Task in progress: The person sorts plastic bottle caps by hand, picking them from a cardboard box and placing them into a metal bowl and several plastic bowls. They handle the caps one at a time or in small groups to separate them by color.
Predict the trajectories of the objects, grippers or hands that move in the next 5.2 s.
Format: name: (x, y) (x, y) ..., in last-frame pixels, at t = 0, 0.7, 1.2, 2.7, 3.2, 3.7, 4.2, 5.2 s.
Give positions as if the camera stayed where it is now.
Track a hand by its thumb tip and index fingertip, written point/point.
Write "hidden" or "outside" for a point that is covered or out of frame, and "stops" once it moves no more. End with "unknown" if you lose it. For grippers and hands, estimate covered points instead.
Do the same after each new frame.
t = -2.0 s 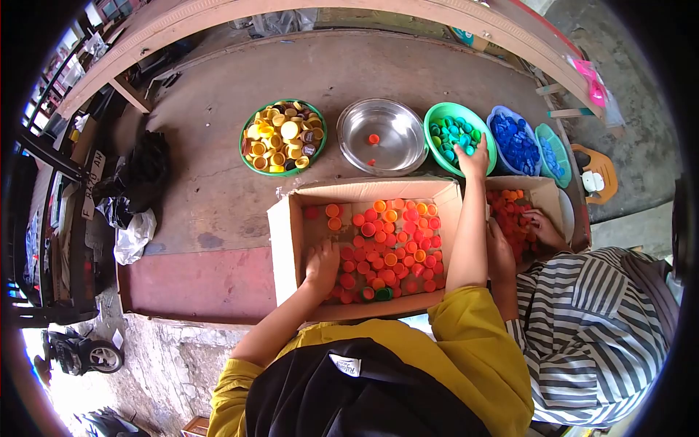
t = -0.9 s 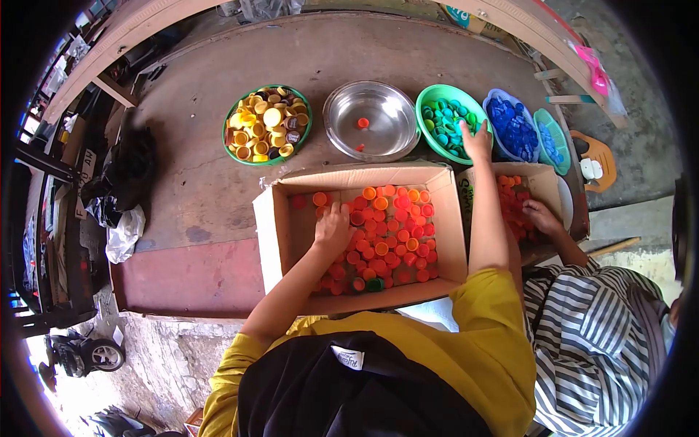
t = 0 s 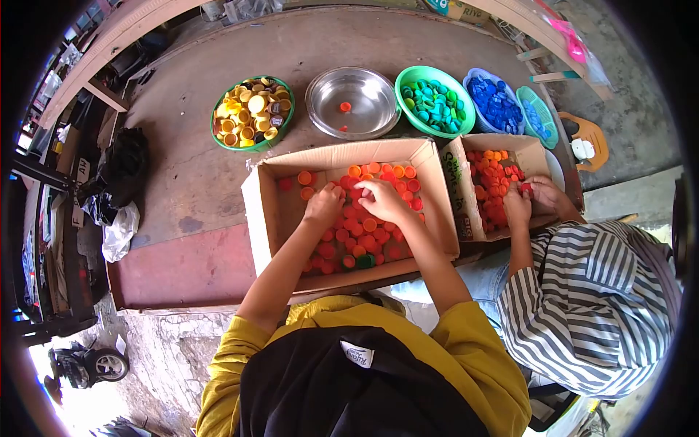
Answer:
green bottle cap: (366, 261) (366, 261) (366, 261) (366, 261) (368, 257) (364, 204) hidden hidden
green bottle cap: hidden hidden hidden (342, 255) (342, 247) (345, 196) (344, 212) (348, 200)
left hand: (343, 202)/(339, 197) (354, 241)/(352, 227) (352, 261)/(354, 250) (340, 263)/(344, 242) (340, 252)/(335, 240) (340, 201)/(348, 199) (341, 209)/(340, 212) (348, 198)/(339, 181)
right hand: (361, 201)/(357, 188) (388, 147)/(395, 135) (424, 122)/(433, 111) (379, 227)/(372, 221) (374, 251)/(372, 246) (369, 203)/(372, 192) (445, 116)/(449, 115) (443, 101)/(448, 96)

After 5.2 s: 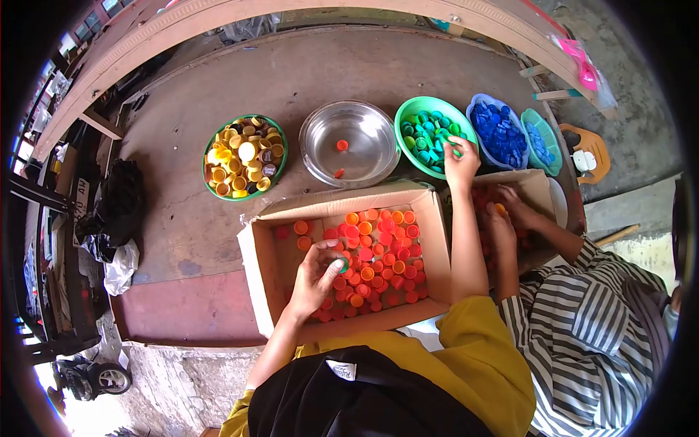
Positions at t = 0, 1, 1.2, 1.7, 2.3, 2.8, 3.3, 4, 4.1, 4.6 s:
green bottle cap: (343, 264) (459, 132) hidden hidden hidden hidden hidden hidden hidden hidden
light green bottle cap: hidden hidden hidden hidden hidden (342, 289) (340, 279) (447, 147) (448, 153) (448, 153)
left hand: (342, 264)/(334, 243) (365, 310)/(373, 289) (356, 307)/(363, 296) (326, 270)/(325, 262) (322, 278)/(316, 259) (340, 304)/(334, 275) (338, 292)/(308, 243) (310, 313)/(314, 301) (313, 313)/(314, 300) (341, 294)/(317, 255)
right hand: (444, 144)/(450, 138) (447, 132)/(457, 124) (430, 140)/(450, 119) (362, 241)/(366, 225) (346, 300)/(346, 299) (351, 288)/(345, 280) (347, 286)/(341, 264) (439, 149)/(446, 129) (418, 164)/(422, 146) (343, 284)/(332, 269)

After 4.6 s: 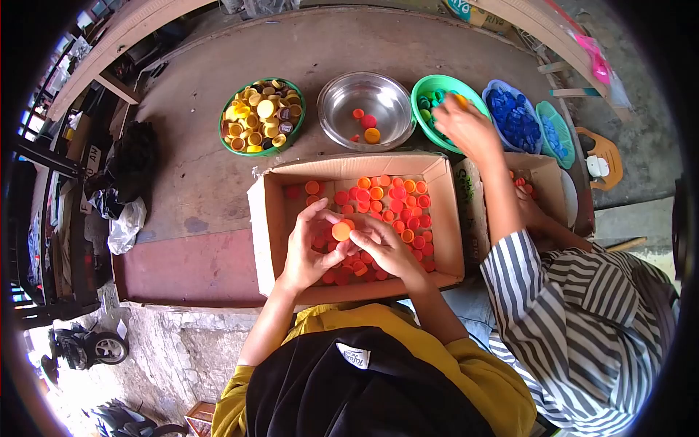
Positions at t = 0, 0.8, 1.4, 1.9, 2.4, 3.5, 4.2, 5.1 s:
orange bottle cap: (341, 231) (340, 123) (337, 118) stops
orange bottle cap: hidden (393, 227) (384, 131) (381, 124) stops
left hand: (349, 245)/(327, 200) (354, 153)/(332, 108) (331, 263)/(332, 246) (334, 254)/(331, 238) (322, 209)/(315, 199) (350, 241)/(324, 193) (309, 269)/(308, 258) (321, 283)/(319, 258)
right hand: (351, 235)/(341, 220) (388, 241)/(400, 220) (369, 139)/(377, 121) (362, 201)/(356, 190) (367, 208)/(365, 191) (378, 207)/(379, 187) (371, 197)/(372, 190) (410, 280)/(416, 261)

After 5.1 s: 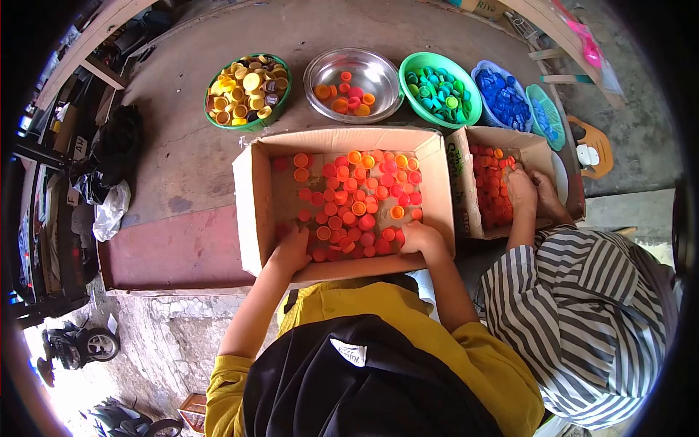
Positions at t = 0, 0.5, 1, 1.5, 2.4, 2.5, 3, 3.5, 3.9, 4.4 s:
red bottle cap: hidden hidden (400, 195) (407, 197) (408, 165) (409, 166) (410, 170) (379, 80) hidden hidden
yellow-orange bottle cap: (398, 212) (398, 212) (385, 211) (391, 211) (379, 169) (375, 158) (335, 69) hidden hidden hidden
left hand: (308, 259)/(306, 233) (313, 262)/(315, 240) (353, 224)/(347, 195) (359, 147)/(361, 129) (379, 163)/(388, 148) (373, 159)/(378, 145) (326, 125)/(316, 99) (303, 233)/(297, 210) (296, 239)/(293, 223) (326, 200)/(320, 191)
right hand: (400, 255)/(405, 236) (396, 244)/(393, 235) (393, 211)/(392, 197) (396, 213)/(399, 196) (391, 172)/(401, 162) (392, 173)/(402, 162) (397, 175)/(403, 167) (368, 87)/(378, 75) (379, 120)/(387, 96) (409, 232)/(410, 229)

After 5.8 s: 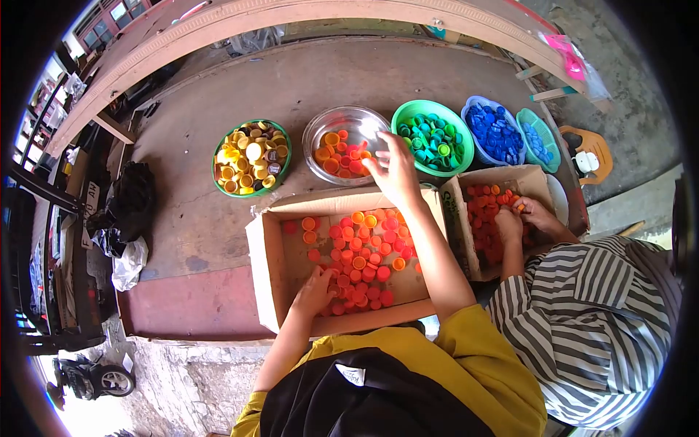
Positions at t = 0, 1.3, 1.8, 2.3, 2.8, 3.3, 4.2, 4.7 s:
red bottle cap: hidden hidden (383, 252) (387, 255) (384, 200) hidden hidden hidden
left hand: (335, 294)/(332, 273) (339, 288)/(333, 271) (369, 266)/(362, 243) (364, 197)/(357, 179) (334, 234)/(323, 217) (321, 281)/(314, 262) (324, 289)/(313, 268) (318, 287)/(318, 281)
right hand: (371, 156)/(378, 143) (400, 261)/(401, 263) (384, 267)/(385, 255) (386, 266)/(391, 260) (384, 211)/(389, 207) (402, 224)/(406, 214) (366, 159)/(375, 143) (334, 283)/(329, 277)

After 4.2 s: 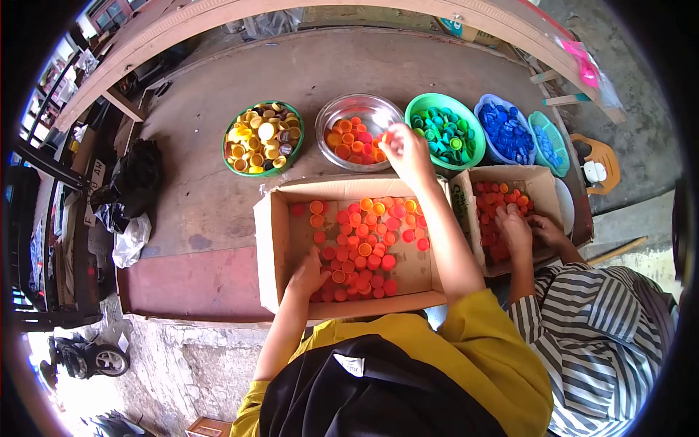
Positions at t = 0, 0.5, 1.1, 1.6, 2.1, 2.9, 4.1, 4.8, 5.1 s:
red-orange bottle cap: hidden hidden hidden hidden hidden hidden (395, 235) (387, 138) (382, 126)
left hand: (327, 275)/(318, 253) (321, 273)/(322, 267) (316, 252)/(315, 248) (347, 141)/(336, 126) (338, 264)/(333, 255) (344, 287)/(351, 271) (355, 168)/(356, 159) (347, 267)/(345, 249) (348, 285)/(351, 270)
right hand: (380, 145)/(390, 130) (338, 269)/(333, 263) (340, 278)/(336, 270) (341, 274)/(338, 268) (373, 143)/(374, 134) (389, 271)/(384, 245) (390, 247)/(399, 229) (376, 141)/(384, 130) (369, 130)/(379, 120)

